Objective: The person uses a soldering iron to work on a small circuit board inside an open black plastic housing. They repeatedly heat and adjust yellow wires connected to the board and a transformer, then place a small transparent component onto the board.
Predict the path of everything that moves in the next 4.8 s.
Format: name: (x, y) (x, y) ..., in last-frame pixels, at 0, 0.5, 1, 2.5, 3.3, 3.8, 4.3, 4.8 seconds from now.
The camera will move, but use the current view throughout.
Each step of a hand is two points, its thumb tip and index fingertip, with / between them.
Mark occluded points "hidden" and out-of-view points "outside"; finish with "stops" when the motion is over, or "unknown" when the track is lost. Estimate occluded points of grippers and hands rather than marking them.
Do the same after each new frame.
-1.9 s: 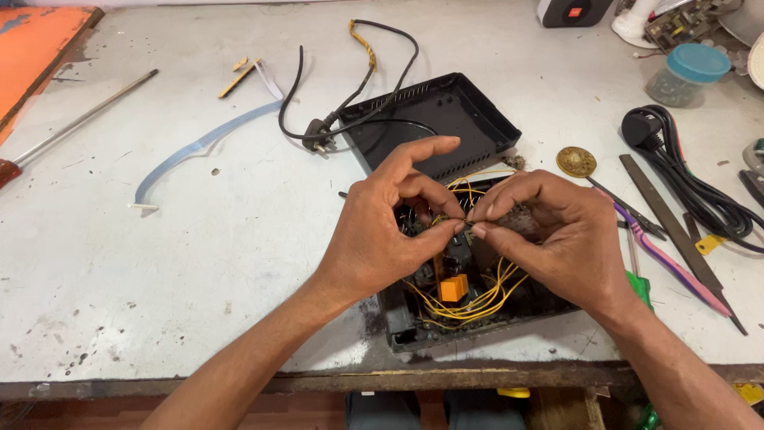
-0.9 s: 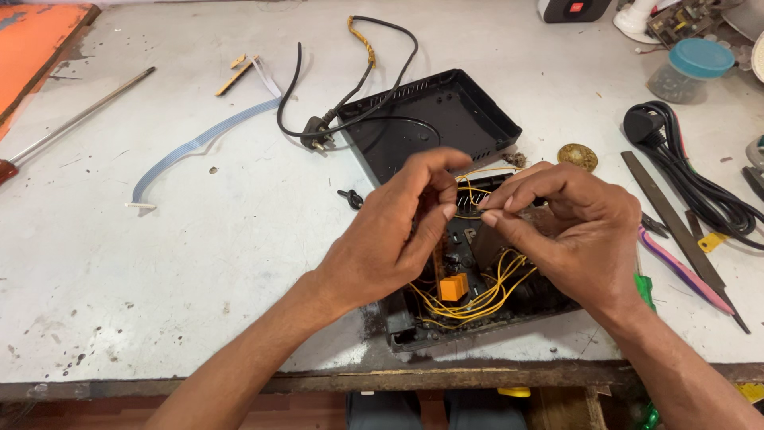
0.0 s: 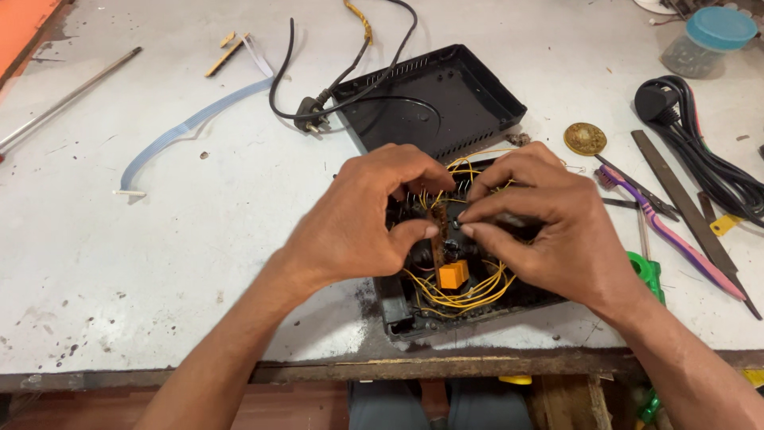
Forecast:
tiny black electronic component: (457, 225) (441, 243) hidden (484, 198) (499, 185) (598, 238) (684, 284) (684, 284)
left hand: (435, 233)/(443, 193) (425, 257)/(438, 216) (419, 257)/(428, 217) (414, 253)/(428, 212) (418, 245)/(420, 216) (424, 231)/(414, 211) (419, 234)/(418, 208) (416, 234)/(431, 200)
right hand: (471, 234)/(464, 221) (453, 253)/(449, 241) (465, 281)/(456, 268) (508, 199)/(502, 191) (512, 182)/(508, 176) (727, 240)/(731, 229) (720, 281)/(726, 271) outside

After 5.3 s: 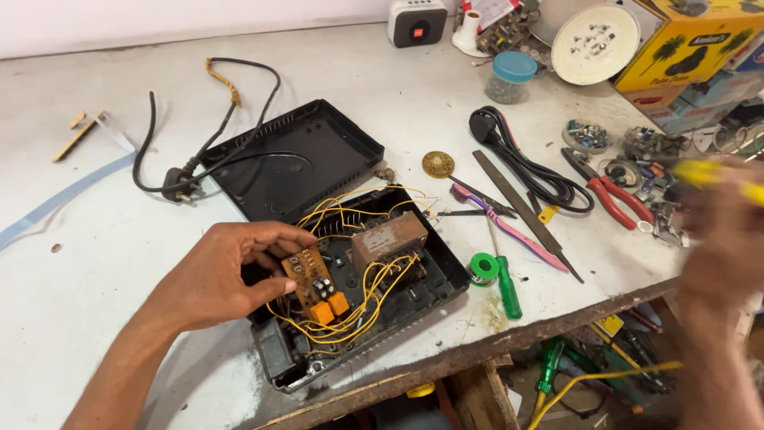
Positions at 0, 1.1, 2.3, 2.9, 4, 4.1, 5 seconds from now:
yellow soldering iron: hidden (497, 261) (432, 346) (371, 353) (372, 359) (371, 362) (376, 365)

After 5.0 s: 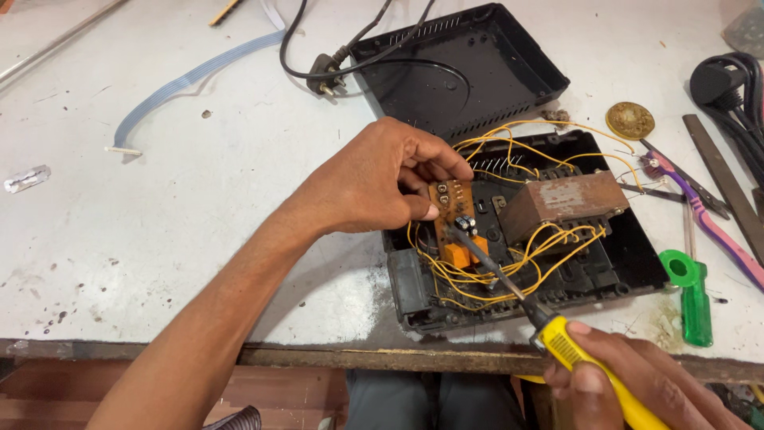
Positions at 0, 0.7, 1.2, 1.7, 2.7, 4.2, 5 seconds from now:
yellow soldering iron: (561, 340) (557, 333) (558, 339) (557, 340) (557, 331) (575, 329) (577, 331)
right hand: (576, 355)/(577, 317) (575, 355)/(577, 314) (580, 355)/(580, 317) (577, 356)/(580, 319) (585, 361)/(588, 321) (594, 323)/(583, 358) (599, 341)/(579, 326)

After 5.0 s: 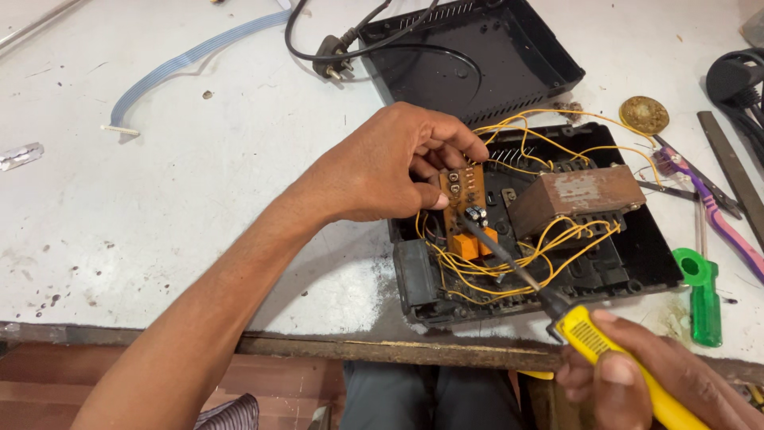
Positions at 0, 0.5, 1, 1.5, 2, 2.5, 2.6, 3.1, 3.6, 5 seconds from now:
yellow soldering iron: (581, 331) (570, 335) (566, 336) (577, 328) (583, 327) (579, 332) (579, 335) (587, 334) (579, 328) (584, 322)
right hand: (604, 342)/(584, 326) (596, 352)/(599, 313) (589, 365)/(601, 328) (602, 325)/(590, 311) (598, 307)/(586, 311) (611, 348)/(607, 316) (598, 322)/(589, 306) (612, 322)/(601, 302) (613, 345)/(604, 320) (616, 349)/(606, 312)

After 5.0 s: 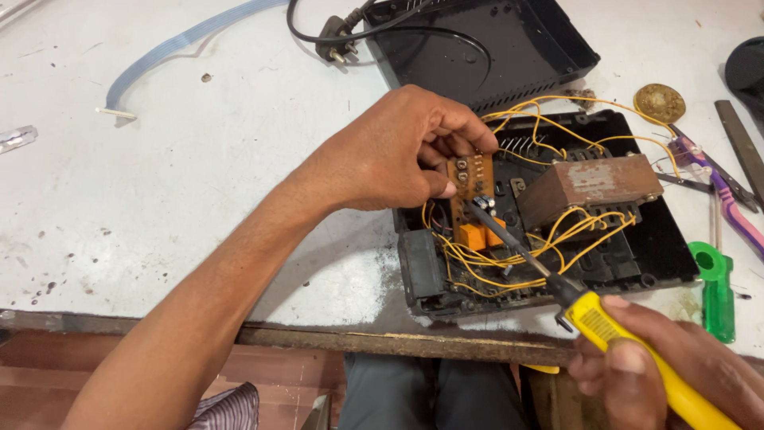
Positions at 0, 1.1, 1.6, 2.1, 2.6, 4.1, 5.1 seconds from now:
yellow soldering iron: (593, 318) (695, 381) (710, 408) (721, 410) (706, 409) outside outside
left hand: (447, 185)/(489, 151) (446, 188)/(493, 150) (449, 202)/(480, 159) (449, 201)/(479, 159) (442, 200)/(478, 161) (449, 208)/(498, 163) (451, 200)/(499, 158)
right hand: (628, 346)/(617, 308) (619, 317)/(596, 314) (676, 381)/(635, 350) (687, 390)/(645, 353) (690, 391)/(647, 349) outside outside

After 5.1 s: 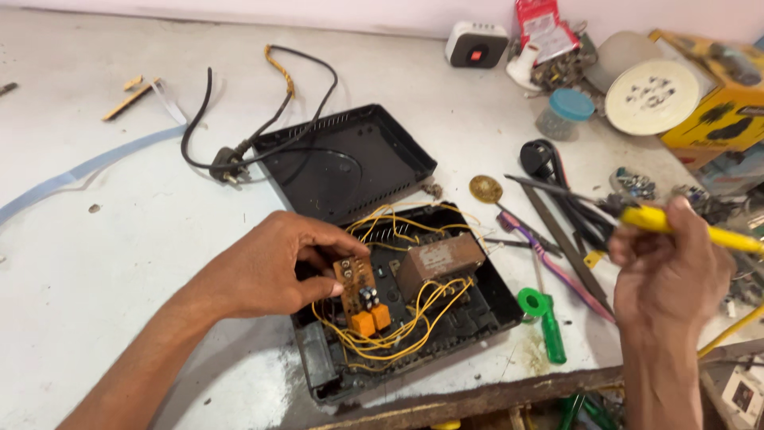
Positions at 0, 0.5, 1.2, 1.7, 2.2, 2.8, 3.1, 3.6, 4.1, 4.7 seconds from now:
yellow soldering iron: (645, 219) (626, 257) (476, 404) (449, 381) (450, 382) (451, 386) (446, 381) (448, 381) (449, 379) (462, 350)
right hand: (670, 201)/(651, 206) (648, 237)/(632, 256) (481, 415)/(491, 401) (455, 383)/(465, 366) (453, 387)/(461, 368) (448, 392)/(454, 372) (448, 386)/(455, 370) (445, 385)/(450, 369) (449, 384)/(458, 369) (467, 361)/(468, 340)

